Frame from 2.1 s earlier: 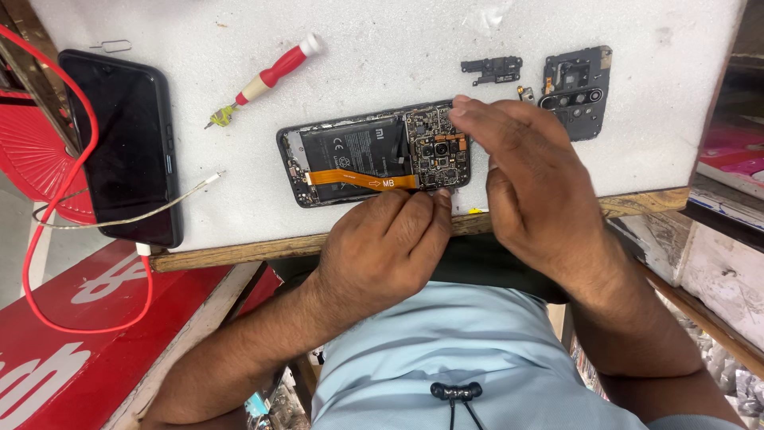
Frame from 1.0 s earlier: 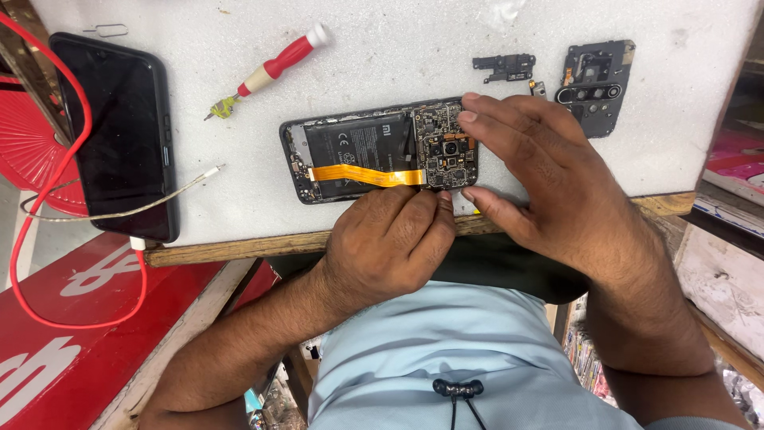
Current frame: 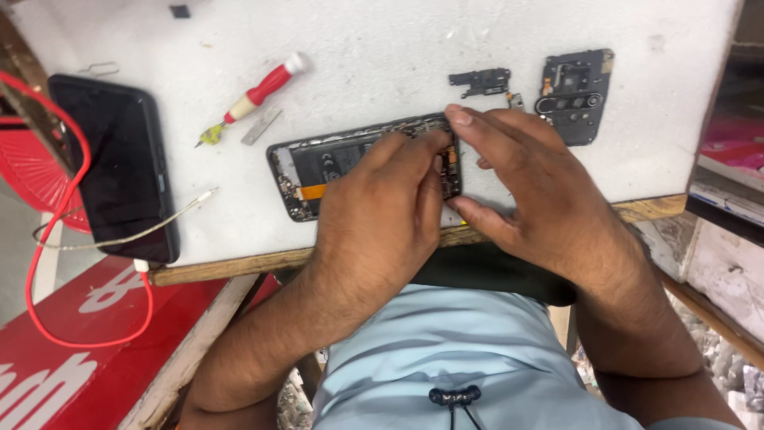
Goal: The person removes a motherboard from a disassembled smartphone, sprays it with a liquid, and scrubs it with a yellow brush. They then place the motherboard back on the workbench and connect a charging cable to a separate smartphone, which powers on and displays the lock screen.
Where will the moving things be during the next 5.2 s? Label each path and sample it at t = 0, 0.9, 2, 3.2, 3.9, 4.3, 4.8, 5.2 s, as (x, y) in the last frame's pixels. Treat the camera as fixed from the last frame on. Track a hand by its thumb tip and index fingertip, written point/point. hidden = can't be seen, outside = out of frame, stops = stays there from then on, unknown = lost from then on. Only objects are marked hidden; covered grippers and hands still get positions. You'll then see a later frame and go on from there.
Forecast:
smartphone motherboard: (439, 155) (424, 157) (427, 162) (539, 205) (502, 206) (501, 205) (441, 218) (453, 179)
opened smartphone body with orange ribbon cable: (358, 165) (361, 162) (367, 170) (336, 101) stops
small black camera module: (428, 156) (428, 156) hidden hidden hidden hidden hidden (451, 178)
left hand: (433, 166)/(439, 137) (406, 211)/(407, 167) (429, 217)/(429, 151) (372, 159)/(320, 101) (477, 254)/(457, 184) (477, 252)/(461, 192) (461, 228)/(447, 179) (440, 215)/(394, 141)
right hand: (450, 214)/(456, 119) (443, 215)/(439, 148) (463, 208)/(470, 124) (619, 149)/(546, 184) (562, 165)/(542, 116) (565, 168)/(542, 113) (461, 236)/(440, 177) (496, 187)/(476, 123)

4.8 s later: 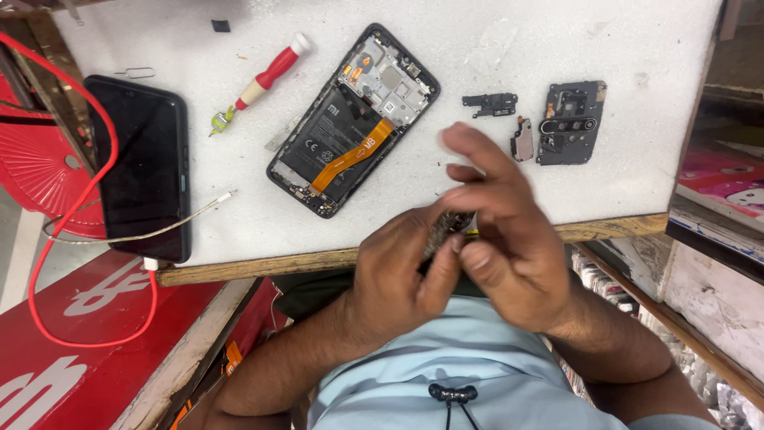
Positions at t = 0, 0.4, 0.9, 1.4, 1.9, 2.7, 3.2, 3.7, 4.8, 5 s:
smartphone motherboard: (446, 231) (456, 195) (462, 204) (460, 197) (460, 188) (467, 188) (481, 194) (469, 187) (475, 174) (472, 172)
opened smartphone body with orange ribbon cable: (353, 121) (353, 121) (352, 111) (347, 105) stops
small black camera module: hidden (455, 194) (461, 203) (456, 196) (457, 192) (463, 194) (475, 200) (469, 194) (468, 183) (466, 180)
left hand: (463, 241)/(452, 195) (444, 228)/(405, 159) (367, 185)/(322, 135) (435, 214)/(430, 196) (438, 211)/(442, 180) (454, 204)/(446, 187) (458, 204)/(452, 186) (462, 202)/(458, 180) (454, 200)/(444, 168) (465, 192)/(451, 169)
right hand: (465, 246)/(447, 193) (496, 204)/(478, 146) (495, 209)/(477, 154) (482, 210)/(469, 160) (476, 208)/(477, 161) (484, 211)/(486, 163) (495, 209)/(484, 174) (480, 206)/(477, 174) (488, 196)/(484, 155) (482, 199)/(479, 158)

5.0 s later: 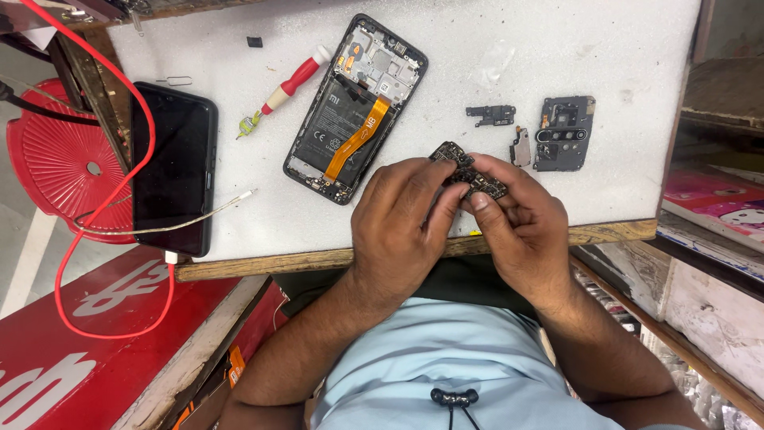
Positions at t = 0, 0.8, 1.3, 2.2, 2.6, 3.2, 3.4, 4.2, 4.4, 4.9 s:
smartphone motherboard: (468, 172) (484, 162) (474, 169) (471, 170) (474, 172) (469, 175) (471, 169) (473, 159) stops
small black camera module: (462, 176) (410, 183) (371, 163) (283, 117) stops
left hand: (461, 187)/(449, 165) (413, 217)/(422, 187) (290, 120)/(280, 103) (451, 187)/(447, 170) (450, 187)/(446, 175) (276, 146)/(267, 145) (290, 160)/(285, 144) (468, 190)/(466, 171) (473, 190)/(471, 171) (463, 192)/(458, 180)
right hand: (478, 198)/(476, 162) (498, 187)/(506, 134) (488, 188)/(489, 145) (479, 193)/(480, 149) (481, 195)/(482, 150) (493, 195)/(487, 142) (494, 193)/(491, 140) (487, 194)/(494, 148) stops

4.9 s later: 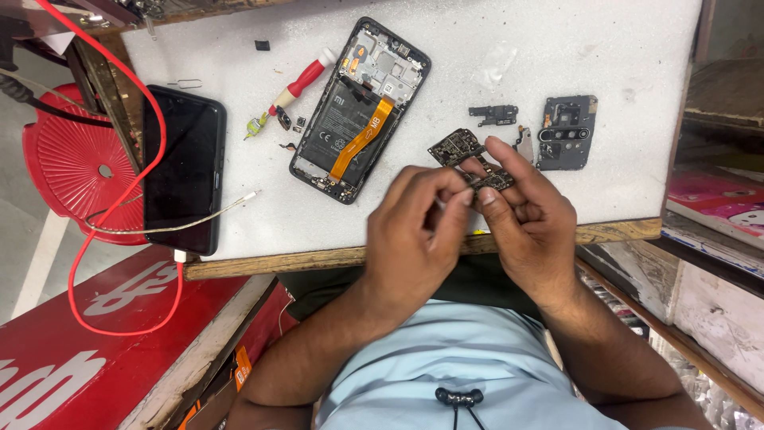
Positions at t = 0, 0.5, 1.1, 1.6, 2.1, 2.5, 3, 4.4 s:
smartphone motherboard: (470, 162) (465, 175) (455, 203) (446, 180) (476, 203) (477, 197) (477, 193) (464, 192)
left hand: (464, 192)/(458, 181) (281, 146)/(271, 134) (440, 232)/(429, 166) (421, 207)/(409, 185) (472, 253)/(427, 177) (469, 245)/(431, 171) (436, 314)/(421, 249) (444, 193)/(438, 170)
right hand: (487, 193)/(494, 146) (493, 192)/(492, 149) (502, 211)/(484, 157) (499, 209)/(507, 145) (499, 212)/(493, 155) (498, 213)/(494, 146) (513, 199)/(496, 136) (483, 217)/(464, 165)

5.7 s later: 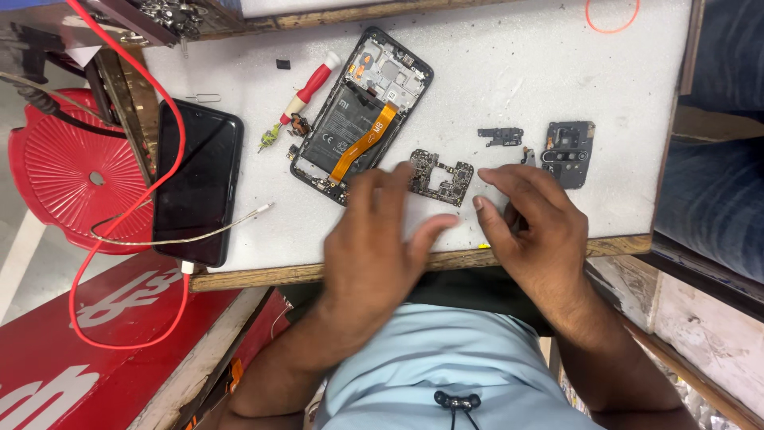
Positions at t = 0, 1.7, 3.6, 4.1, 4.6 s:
yellow toothbrush: hidden outside (299, 231) (295, 234) (288, 241)
right hand: (478, 199)/(486, 170) (534, 183)/(529, 166) unknown

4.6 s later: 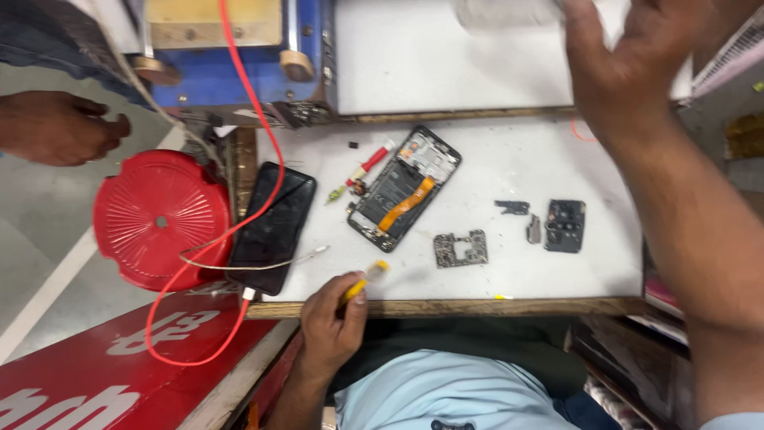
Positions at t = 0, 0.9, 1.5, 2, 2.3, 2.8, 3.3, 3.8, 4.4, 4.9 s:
smartphone motherboard: (461, 248) (461, 248) (461, 248) (461, 248) (461, 248) (461, 248) (461, 248) (461, 251) (459, 248) (494, 276)
yellow toothbrush: (361, 284) (550, 217) (560, 225) (575, 243) (571, 249) (581, 261) (575, 253) (457, 236) (461, 236) (498, 262)
clear spray bottle: (507, 12) (589, 244) (617, 249) (622, 245) (626, 244) (621, 247) (617, 246) (688, 170) (625, 87) (660, 93)
left hand: (359, 292)/(356, 275) (511, 251)/(523, 221) (522, 259)/(534, 225) (540, 277)/(552, 242) (554, 295)/(561, 258) (568, 312)/(571, 271) (563, 306)/(565, 265) (455, 271)/(448, 233) (452, 276)/(444, 238) (482, 299)/(482, 255)
right hand: (568, 18)/outside (611, 245)/(627, 219) (632, 255)/(662, 240) (642, 250)/(657, 237) (629, 249)/(655, 230) (568, 235)/(641, 231) (564, 233)/(633, 233) (663, 183)/outside (646, 91)/(741, 54) (553, 231)/(485, 217)

